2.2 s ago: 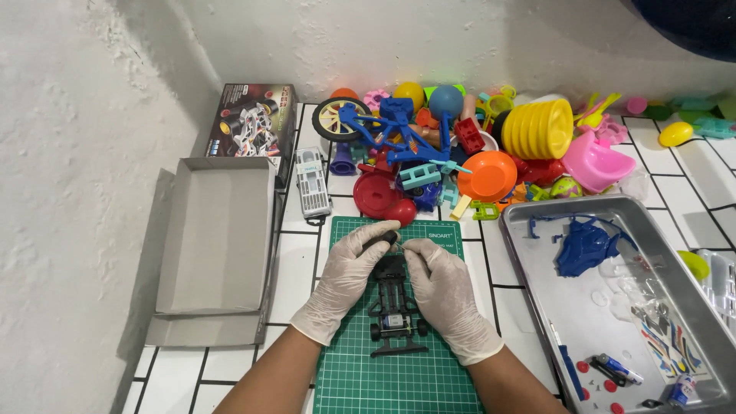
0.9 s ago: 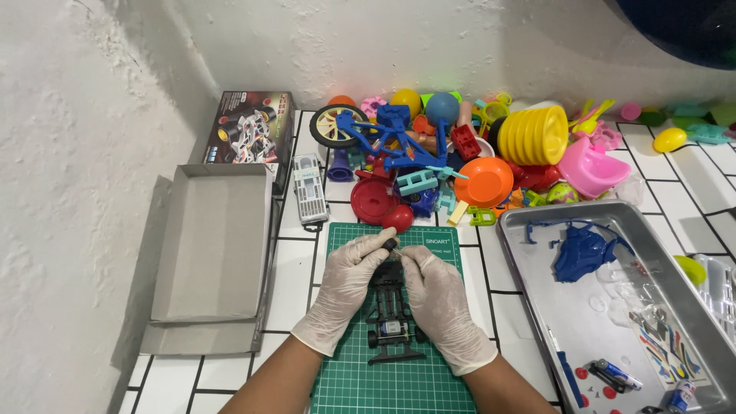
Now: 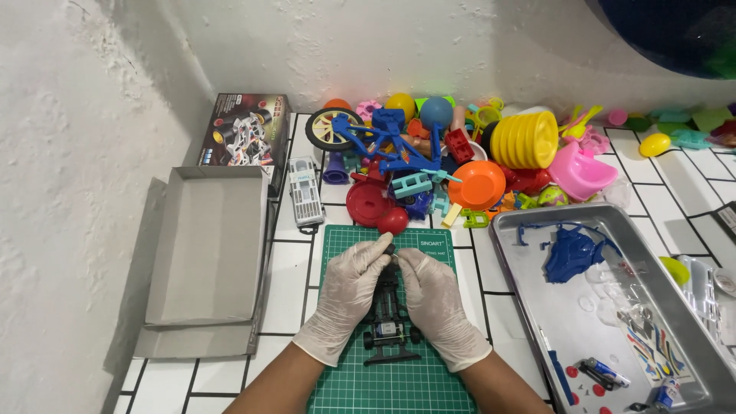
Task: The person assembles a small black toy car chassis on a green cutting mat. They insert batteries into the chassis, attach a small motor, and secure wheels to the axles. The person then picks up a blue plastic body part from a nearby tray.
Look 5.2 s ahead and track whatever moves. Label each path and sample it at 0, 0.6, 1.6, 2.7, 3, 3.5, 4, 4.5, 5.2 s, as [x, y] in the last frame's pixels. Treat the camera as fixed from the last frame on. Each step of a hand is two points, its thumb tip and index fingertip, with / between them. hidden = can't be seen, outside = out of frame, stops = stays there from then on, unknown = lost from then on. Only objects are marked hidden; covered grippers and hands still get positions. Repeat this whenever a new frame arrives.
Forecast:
black toy car chassis: [388, 313] [388, 313] [388, 313] [388, 313] [388, 313] [387, 312] [390, 301] [377, 268] [375, 261]
black wheel with metal axle: [389, 250] [373, 241] [343, 246] [362, 244] [400, 267] [435, 243] stops
small black wheel: hidden [418, 259] [399, 259] [419, 284] stops
left hand: [390, 255]/[390, 233] [375, 246]/[379, 222] [351, 244]/[358, 241] [376, 247]/[369, 213] [402, 280]/[390, 220] [388, 281]/[345, 281] [380, 284]/[368, 282] [368, 258]/[361, 237] [365, 242]/[361, 221]
right hand: [398, 256]/[393, 254] [439, 238]/[429, 236] [408, 263]/[399, 244] [416, 262]/[409, 256] [382, 278]/[389, 242] [425, 243]/[427, 231] [428, 242]/[430, 231] [439, 245]/[437, 224] [443, 242]/[438, 224]

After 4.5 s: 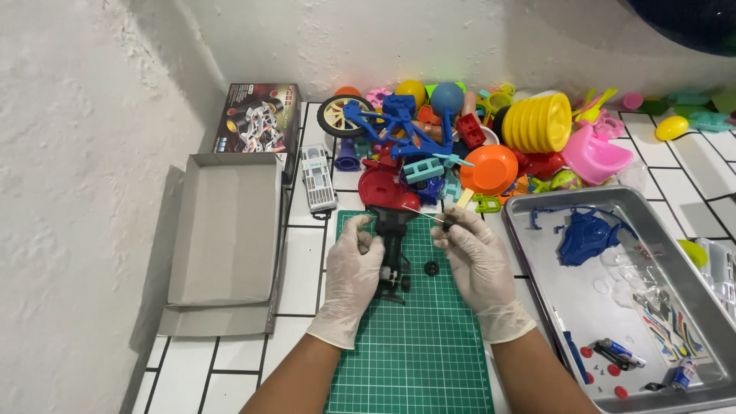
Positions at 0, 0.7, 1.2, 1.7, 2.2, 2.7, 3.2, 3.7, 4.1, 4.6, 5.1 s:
black wheel with metal axle: [446, 224] [449, 225] [446, 224] [443, 229] [452, 233] [456, 239] [441, 239] [434, 239] [431, 240] stops
left hand: [380, 243]/[373, 223] [377, 228]/[372, 208] [380, 230]/[373, 208] [372, 232]/[367, 208] [387, 243]/[380, 219] [387, 244]/[383, 222] [392, 246]/[385, 225] [389, 247]/[385, 230] stops
right hand: [451, 229]/[448, 209] [455, 226]/[450, 208] [453, 227]/[444, 209] [442, 235]/[435, 211] [442, 234]/[432, 228] [435, 233]/[433, 237] [431, 240]/[428, 219] [434, 238]/[427, 224] [432, 239]/[428, 225] [433, 247]/[428, 230] [434, 246]/[431, 236]

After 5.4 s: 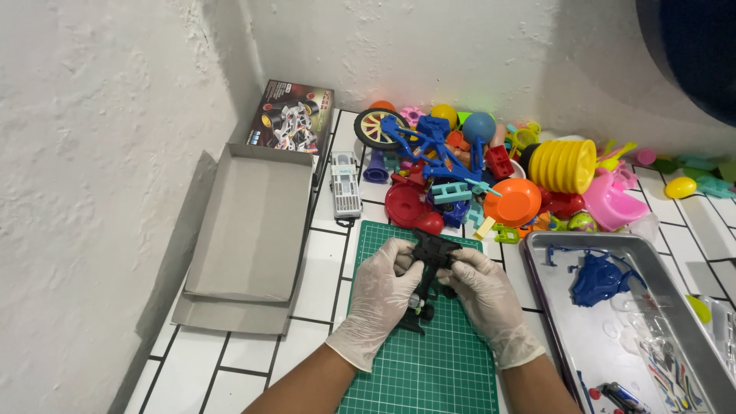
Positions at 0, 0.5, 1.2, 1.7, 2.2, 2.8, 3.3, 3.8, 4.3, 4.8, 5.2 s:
black toy car chassis: [427, 278] [424, 276] [428, 279] [424, 279] [409, 240] [409, 231] [420, 241] stops
black wheel with metal axle: [451, 260] [438, 242] [430, 252] [403, 258] [380, 246] [377, 245] [389, 253] [393, 255] [397, 258] stops
small black wheel: [449, 291] hidden hidden hidden [451, 289] [437, 273] [446, 276] stops
left hand: [420, 265]/[419, 256] [429, 263]/[416, 251] [388, 221]/[422, 255] [405, 246]/[430, 253] [383, 247]/[399, 213] [377, 246]/[395, 205] [390, 252]/[405, 213] [394, 252]/[407, 213] [402, 254]/[408, 209] [404, 256]/[411, 213] [407, 261]/[412, 215]
right hand: [455, 264]/[453, 256] [432, 278]/[440, 234] [430, 305]/[431, 245] [433, 290]/[442, 246] [443, 300]/[443, 278] [441, 278]/[432, 260] [449, 278]/[438, 265] [448, 276]/[436, 269] [451, 275]/[438, 266] [447, 276]/[444, 274] [448, 278]/[445, 279]

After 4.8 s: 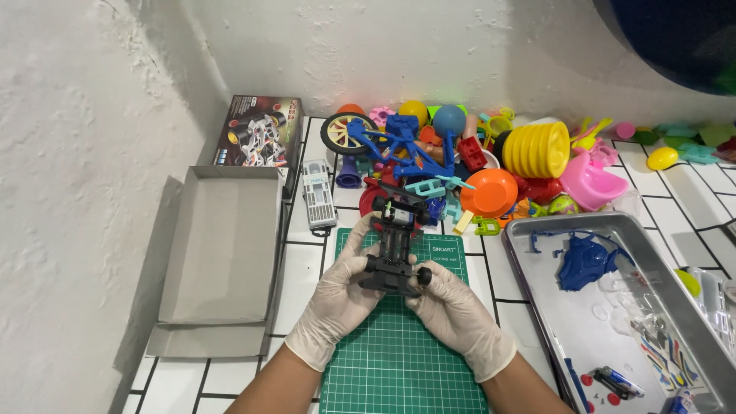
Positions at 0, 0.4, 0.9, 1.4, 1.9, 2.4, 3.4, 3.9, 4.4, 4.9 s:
small black wheel: [423, 276] [424, 277] [424, 276] [425, 273] [424, 272] [422, 260] [419, 268] [415, 269] stops
left hand: [372, 260]/[379, 215] [378, 265]/[382, 216] [380, 262]/[383, 217] [385, 263]/[388, 215] [385, 257]/[389, 213] [380, 255]/[381, 208] [383, 253]/[386, 243] [385, 255]/[386, 242] [383, 252]/[383, 243] [380, 251]/[380, 242]
right hand: [423, 274]/[420, 273] [424, 277]/[422, 277] [424, 275]/[416, 271] [423, 273]/[415, 265] [420, 272]/[412, 263] [424, 259]/[415, 249] [431, 261]/[413, 260] [447, 257]/[427, 275] [415, 273]/[411, 254] [416, 274]/[411, 260]

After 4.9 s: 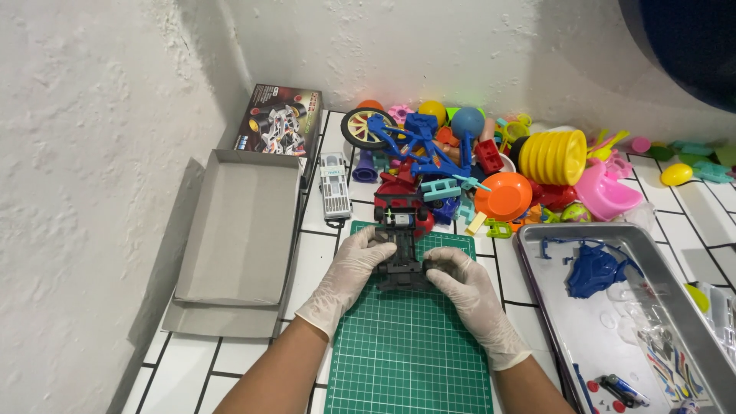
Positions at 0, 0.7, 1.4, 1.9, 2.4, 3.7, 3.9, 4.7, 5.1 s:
black wheel with metal axle: [381, 268] [378, 279] [379, 284] hidden hidden hidden hidden hidden hidden
small black wheel: [427, 267] [427, 276] [428, 279] [429, 280] [430, 282] [429, 269] [427, 272] [427, 274] [425, 279]
left hand: [395, 247]/[396, 239] [395, 253]/[415, 235] [397, 250]/[421, 254] [401, 250]/[418, 252] [403, 249]/[422, 256] [418, 251]/[410, 243] [417, 253]/[410, 244] stops
right hand: [430, 272]/[425, 258] [432, 274]/[404, 277] [433, 271]/[397, 274] [435, 272]/[398, 276] [434, 274]/[402, 271] [442, 258]/[430, 247] [461, 256]/[433, 268] [423, 274]/[421, 260] [450, 258]/[428, 274]

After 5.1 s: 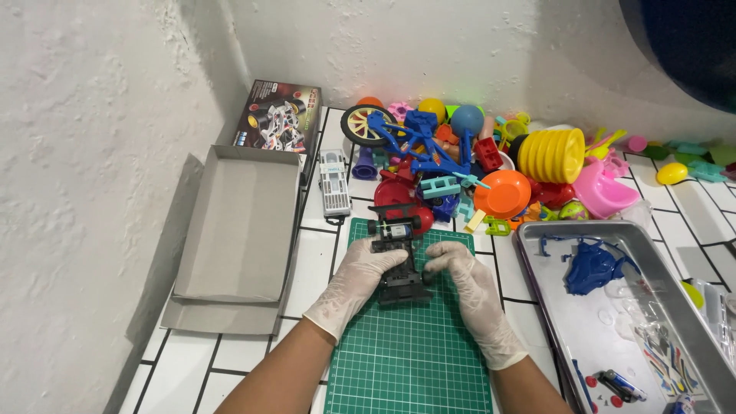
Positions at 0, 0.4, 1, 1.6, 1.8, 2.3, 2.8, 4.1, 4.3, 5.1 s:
black toy car chassis: [399, 254] [402, 257] [408, 264] [407, 263] [405, 259] [404, 258] [393, 233] [426, 294] [427, 289] [412, 267]
black wheel with metal axle: hidden hidden hidden hidden hidden hidden [426, 231] [418, 255] [423, 249] [393, 234]
small black wheel: [427, 276] [430, 276] [432, 291] [431, 288] [431, 278] [432, 277] hidden [459, 278] [462, 274] [435, 240]
left hand: [419, 254]/[413, 246] [409, 254]/[410, 246] [428, 267]/[423, 257] [426, 263]/[421, 252] [423, 256]/[418, 248] [422, 254]/[416, 246] [388, 227]/[394, 223] [416, 259]/[438, 262] [423, 269]/[438, 260] [409, 253]/[419, 244]
right hand: [452, 255]/[429, 271] [453, 266]/[445, 294] [456, 265]/[449, 253] [458, 262]/[448, 260] [440, 263]/[438, 244] [441, 265]/[433, 261] [438, 254]/[441, 224] [443, 256]/[443, 259] [446, 251]/[442, 255] [472, 237]/[459, 239]

